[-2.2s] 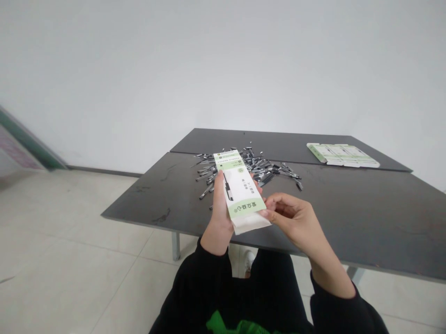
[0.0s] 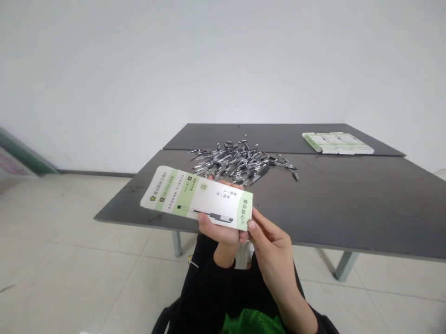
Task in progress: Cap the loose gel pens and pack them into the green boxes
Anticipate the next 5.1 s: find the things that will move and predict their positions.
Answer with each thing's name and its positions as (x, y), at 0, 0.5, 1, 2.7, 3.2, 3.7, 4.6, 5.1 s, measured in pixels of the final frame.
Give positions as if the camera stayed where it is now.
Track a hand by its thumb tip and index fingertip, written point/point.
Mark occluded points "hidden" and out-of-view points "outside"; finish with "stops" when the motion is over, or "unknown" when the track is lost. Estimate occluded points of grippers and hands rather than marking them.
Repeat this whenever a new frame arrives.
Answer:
green and white pen box: (199, 199) (208, 189) (305, 197) (324, 181) stops
green and white pen box: (330, 142) (330, 142) (330, 142) (320, 141) (316, 136) (309, 128) (258, 199) (247, 193)
left hand: (200, 207)/(211, 179) (219, 203)/(229, 184) (296, 214)/(297, 191) unknown
right hand: (249, 222)/(245, 203) (252, 225)/(252, 202) (296, 217)/(304, 188) (312, 148)/(321, 145) unknown

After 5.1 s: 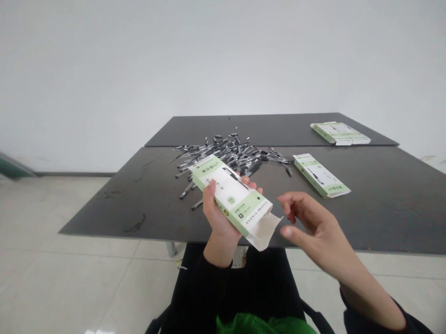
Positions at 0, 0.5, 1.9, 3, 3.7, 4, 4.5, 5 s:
green and white pen box: (321, 175) (321, 175) (321, 175) (321, 175) (321, 175) (321, 175) (316, 172) (335, 169)
green and white pen box: (233, 198) (234, 206) (206, 230) (310, 198) (342, 164) (343, 162) (352, 163) (352, 163)
left hand: (212, 179)/(237, 176) (210, 195)/(236, 180) (214, 231)/(221, 203) (296, 209)/(295, 192) (307, 224)/(314, 226) (308, 227)/(315, 228) stops
right hand: (273, 221)/(277, 201) (259, 230)/(264, 208) (269, 211)/(243, 190) (281, 239)/(283, 200) (336, 175)/(342, 163) (333, 173)/(340, 164) (313, 189)/(320, 179) (336, 181)/(340, 182)

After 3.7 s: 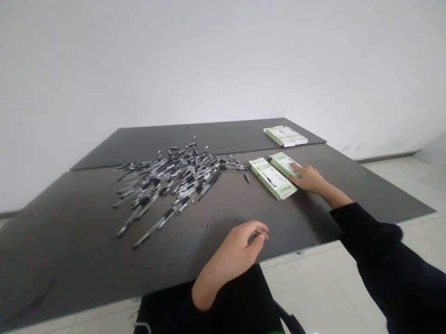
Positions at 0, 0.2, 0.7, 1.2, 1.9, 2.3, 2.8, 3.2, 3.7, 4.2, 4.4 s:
green and white pen box: (272, 178) (272, 178) (269, 176) (282, 172) (278, 195) (294, 212) (288, 220) (306, 217) (291, 165) (260, 217) (247, 215)
left hand: (264, 235)/(271, 234) (265, 237)/(272, 236) (264, 238)/(273, 237) (263, 240)/(274, 238) (263, 239)/(274, 238) (261, 233)/(268, 221) (278, 253)/(278, 230) (269, 242)/(273, 232) (266, 242)/(274, 233) (264, 236)/(244, 186) (237, 242)/(221, 197)
right hand: (287, 175)/(291, 164) (285, 174)/(289, 165) (269, 192)/(275, 181) (286, 183)/(290, 182) (288, 196)/(292, 191) (313, 212)/(291, 193) (275, 214)/(288, 196) (294, 212)/(297, 196) (283, 165)/(294, 156) unknown

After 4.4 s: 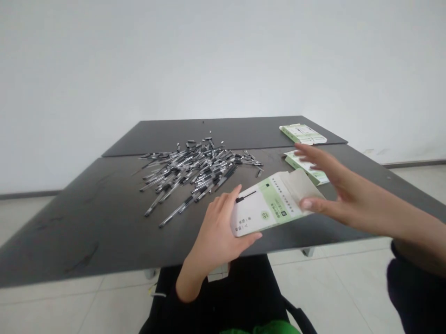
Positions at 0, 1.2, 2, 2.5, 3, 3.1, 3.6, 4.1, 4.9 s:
green and white pen box: (270, 203) (236, 219) (233, 220) (230, 219) (227, 222) (228, 223) (227, 226) (226, 214) (227, 216)
left hand: (254, 231)/(241, 188) (248, 228)/(241, 190) (249, 228)/(228, 182) (244, 228)/(226, 184) (241, 226)/(223, 182) (242, 228)/(226, 184) (233, 229)/(230, 193) (237, 221)/(226, 191) (240, 233)/(232, 183)
right hand: (290, 201)/(287, 150) (245, 197)/(235, 180) (249, 219)/(233, 195) (243, 204)/(229, 186) (236, 217)/(224, 189) (239, 216)/(226, 189) (232, 230)/(215, 211) (231, 226)/(232, 210) (245, 214)/(247, 187)

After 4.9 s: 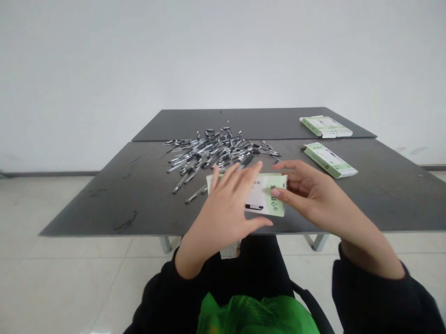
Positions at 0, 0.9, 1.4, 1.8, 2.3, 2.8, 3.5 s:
green and white pen box: (251, 194) (275, 192) (262, 231) (259, 231) (266, 237) (273, 217) (344, 145)
left hand: (262, 210)/(258, 165) (285, 216)/(281, 178) (255, 193)/(287, 214) (253, 189)/(289, 227) (283, 229)/(280, 180) (287, 191)/(258, 161) (271, 198)/(273, 199)
right hand: (270, 192)/(271, 170) (295, 206)/(289, 179) (291, 206)/(276, 190) (303, 211)/(280, 211) (296, 218)/(275, 197) (295, 230)/(301, 186) (352, 147)/(342, 150)

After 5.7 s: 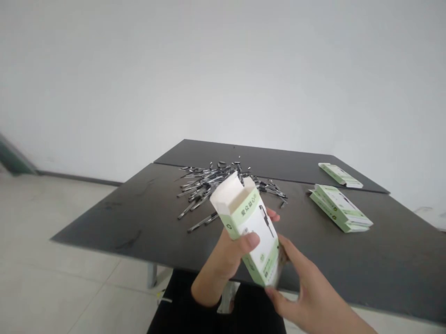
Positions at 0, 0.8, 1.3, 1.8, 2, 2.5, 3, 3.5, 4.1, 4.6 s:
green and white pen box: (251, 232) (252, 272) (249, 266) (254, 272) (254, 280) (250, 280) (244, 284) (240, 288) (238, 292) (251, 266)
left hand: (262, 236)/(270, 209) (251, 246)/(260, 259) (248, 239)/(247, 235) (254, 250)/(243, 226) (258, 254)/(253, 225) (261, 262)/(262, 227) (261, 270)/(263, 241) (262, 274)/(261, 247) (256, 263)/(253, 242) (262, 275)/(250, 220)
right hand: (272, 282)/(266, 235) (268, 241)/(267, 234) (271, 235)/(266, 229) (267, 232)/(259, 229) (266, 242)/(259, 236) (275, 252)/(266, 242) (265, 261)/(246, 235) (261, 266)/(242, 238) (261, 280)/(253, 244) (266, 253)/(262, 236)

